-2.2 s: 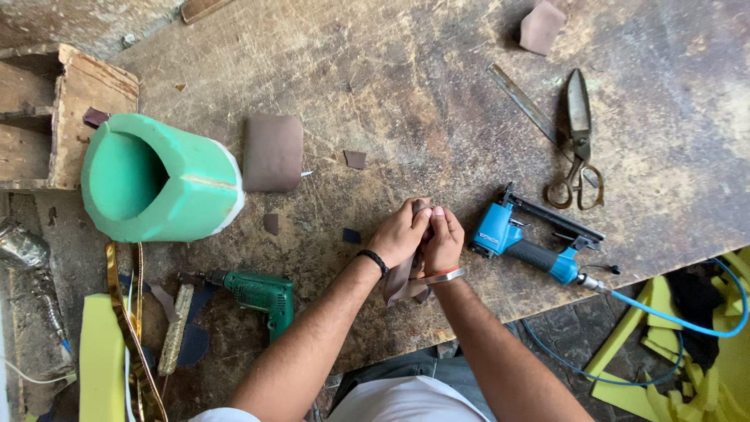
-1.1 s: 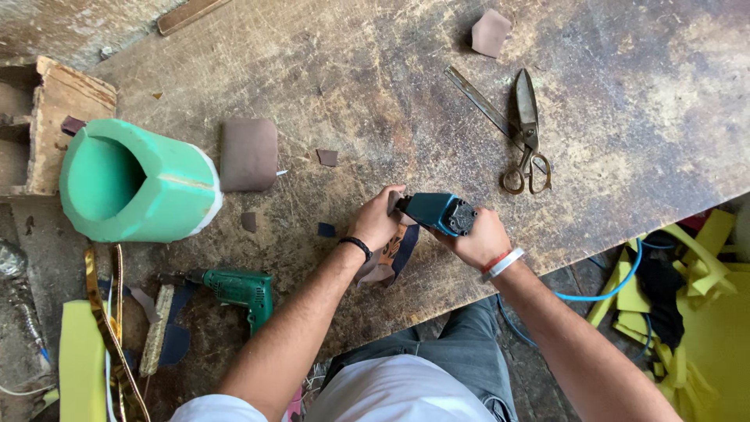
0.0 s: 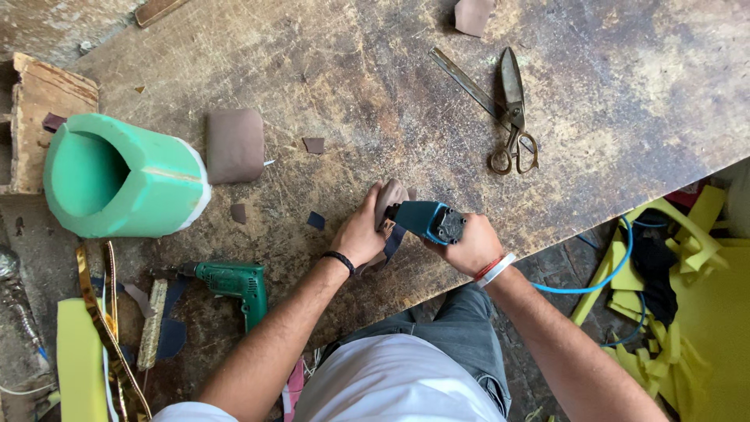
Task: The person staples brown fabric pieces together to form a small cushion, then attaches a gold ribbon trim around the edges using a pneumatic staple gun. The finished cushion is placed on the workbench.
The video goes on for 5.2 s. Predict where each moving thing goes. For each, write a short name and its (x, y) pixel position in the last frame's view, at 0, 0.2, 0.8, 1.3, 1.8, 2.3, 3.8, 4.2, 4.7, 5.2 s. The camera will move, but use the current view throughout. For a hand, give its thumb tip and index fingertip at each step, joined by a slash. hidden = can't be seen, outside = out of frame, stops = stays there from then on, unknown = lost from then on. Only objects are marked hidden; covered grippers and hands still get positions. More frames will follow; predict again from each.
brown fabric-covered pad with printed backing: (390, 220) (388, 208) (392, 179) (385, 177) (388, 176) (397, 173) (404, 166) (405, 164) (409, 163) (412, 163)
blue pneumatic staple gun: (427, 222) (448, 209) (478, 209) (478, 209) (478, 209) (478, 209) (430, 199) (435, 194) (434, 203) (431, 214)
left hand: (388, 226)/(376, 179) (384, 214)/(372, 173) (382, 226)/(370, 189) (375, 218)/(374, 212) (364, 207)/(361, 205) (376, 203)/(383, 172) (393, 195)/(379, 158) (396, 196)/(382, 159) stops
right hand: (426, 241)/(447, 236) (446, 228)/(459, 200) (381, 213)/(366, 204) (367, 208)/(363, 203) (362, 217)/(360, 211) (376, 217)/(375, 211) (433, 224)/(446, 210) (440, 220)/(454, 214) (442, 227)/(456, 220) (439, 240)/(455, 234)

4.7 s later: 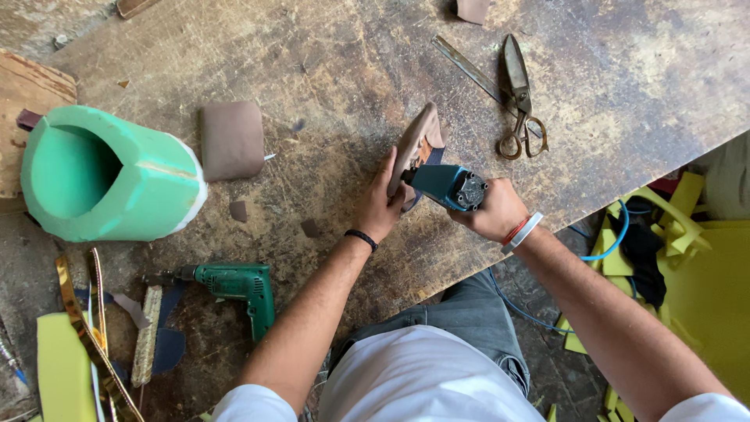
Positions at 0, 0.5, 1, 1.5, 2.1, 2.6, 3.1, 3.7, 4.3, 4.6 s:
brown fabric-covered pad with printed backing: (417, 150) (420, 150) (420, 150) (424, 174) (419, 170) (461, 165) (467, 172) (456, 169) (444, 161) (443, 158)
blue pneumatic staple gun: (448, 188) (445, 199) (448, 198) (580, 121) (610, 112) (610, 112) (610, 112) (610, 112) (587, 101) (529, 155)
left hand: (405, 185)/(390, 146) (406, 188)/(392, 145) (405, 186)/(389, 147) (408, 217)/(404, 231) (412, 160)/(393, 151) (465, 210)/(443, 180) (450, 134)/(463, 119) (458, 179)/(429, 154) (448, 172)/(421, 137) (445, 175)/(419, 140)
right hand: (456, 213)/(469, 205) (453, 226)/(468, 220) (451, 221)/(465, 208) (571, 152)/(596, 116) (538, 149)/(536, 135) (468, 142)/(458, 147) (483, 151)/(472, 154) (463, 152)/(456, 155) (578, 136)/(611, 101) (526, 185)/(519, 169)

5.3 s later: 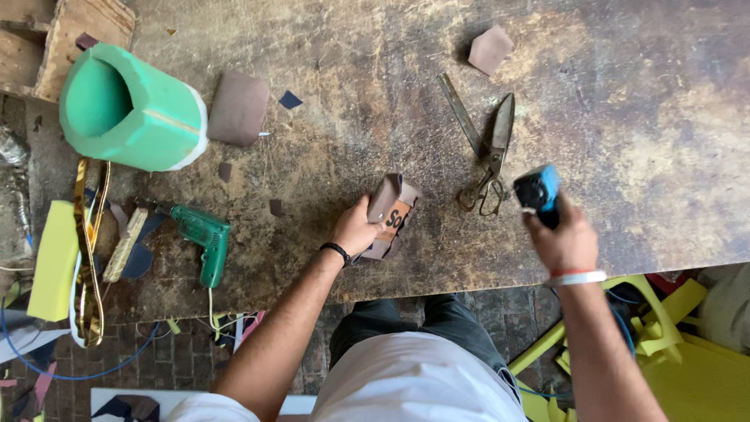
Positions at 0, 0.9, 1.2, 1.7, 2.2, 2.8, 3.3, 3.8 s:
brown fabric-covered pad with printed backing: (390, 216) (403, 263) (405, 268) (404, 275) (401, 282) (404, 278) (414, 274) (413, 268)
blue pneumatic staple gun: (540, 195) (553, 213) (553, 213) (553, 213) (553, 213) (553, 213) (551, 206) (531, 243)
left hand: (382, 225)/(373, 200) (408, 219)/(414, 210) (422, 240)/(421, 217) (414, 235)/(418, 228) (416, 244)/(416, 243) (412, 249)/(414, 248) (411, 251)/(412, 252) (413, 258)/(412, 251)
right hand: (529, 220)/(553, 200) (407, 254)/(427, 207) (410, 255)/(430, 212) (418, 255)/(430, 237) (406, 267)/(431, 238) (425, 254)/(429, 242) (517, 227)/(542, 211) (519, 262)/(535, 241)

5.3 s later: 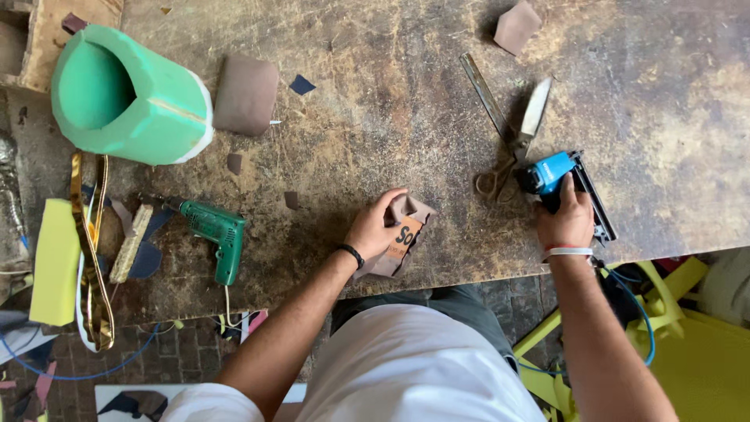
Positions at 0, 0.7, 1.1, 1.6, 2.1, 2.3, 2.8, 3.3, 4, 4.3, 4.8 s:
brown fabric-covered pad with printed backing: (401, 234) (383, 240) (378, 245) (389, 261) (405, 265) (410, 265) (421, 274) (387, 221) (380, 216) (363, 222) (363, 224)
blue pneumatic staple gun: (562, 188) (556, 205) (556, 205) (556, 205) (545, 195) (503, 240) (477, 252) (526, 200) (527, 210) stops
left hand: (401, 225)/(403, 192) (388, 223)/(392, 188) (391, 205)/(394, 196) (399, 232)/(404, 224) (408, 244)/(411, 240) (412, 244)/(417, 235) (423, 253)/(429, 237) (395, 206)/(375, 168) (380, 220)/(376, 177) (374, 194)/(377, 176) (377, 200)/(374, 180)
right hand: (541, 200)/(569, 170) (397, 212)/(403, 213) (399, 212)/(402, 212) (405, 255)/(402, 247) (525, 217)/(558, 184) (493, 263)/(501, 253) (465, 269)/(475, 276) (500, 213)/(523, 177) (391, 203)/(387, 205) (378, 205)/(374, 211) (378, 204)/(374, 200)

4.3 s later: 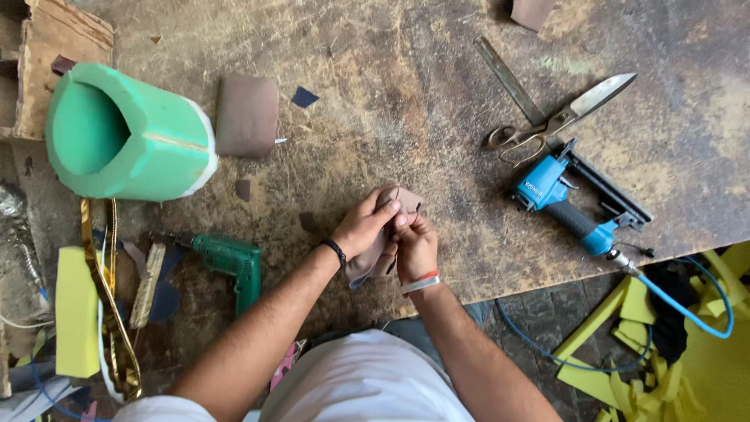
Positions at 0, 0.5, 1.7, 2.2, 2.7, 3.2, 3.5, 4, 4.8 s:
brown fabric-covered pad with printed backing: (386, 234) (386, 237) (398, 228) (400, 233) (404, 213) (398, 210) (398, 210) (404, 209) (404, 208)
blue pneumatic staple gun: (574, 202) (574, 202) (451, 236) (502, 215) (521, 228) (521, 228) (521, 228) (513, 223) (439, 246)
left hand: (395, 203)/(396, 182) (398, 209)/(393, 187) (405, 214)/(400, 187) (414, 245)/(393, 187) (391, 224)/(398, 173) (394, 208)/(391, 172) (401, 213)/(399, 177) (402, 215)/(403, 176) (388, 220)/(399, 174)
right hand: (400, 214)/(397, 222) (400, 213)/(395, 209) (435, 248)/(437, 242) (481, 233)/(506, 197) (409, 209)/(399, 214) (407, 207)/(403, 210) (403, 212)/(403, 215) (479, 237)/(527, 200) (422, 258)/(428, 246)

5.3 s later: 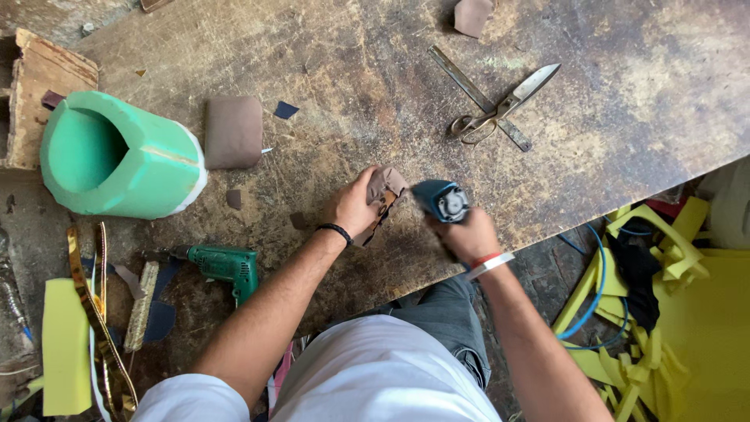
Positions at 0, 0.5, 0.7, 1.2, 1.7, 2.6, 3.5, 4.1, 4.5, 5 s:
brown fabric-covered pad with printed backing: (384, 197) (376, 231) (376, 239) (390, 255) (392, 271) (393, 277) (396, 273) (395, 274) (391, 254) (385, 194)
blue pneumatic staple gun: (443, 205) (512, 189) (516, 194) (516, 194) (516, 194) (516, 194) (424, 241) (426, 241) (488, 199) (490, 202)
left hand: (379, 205)/(376, 163) (382, 233)/(394, 186) (385, 235)/(393, 175) (395, 237)/(395, 204) (402, 224)/(400, 222) (394, 243)/(398, 247) (385, 261)/(390, 251) (385, 256)/(387, 247) (389, 241)/(382, 217) (371, 214)/(371, 175)
right hand: (430, 223)/(439, 216) (460, 191)/(473, 162) (401, 221)/(401, 198) (409, 264)/(424, 234) (406, 251)/(412, 240) (407, 255)/(412, 239) (448, 264)/(456, 252) (453, 259)/(452, 240) (490, 223)/(491, 185) (408, 184)/(393, 197)

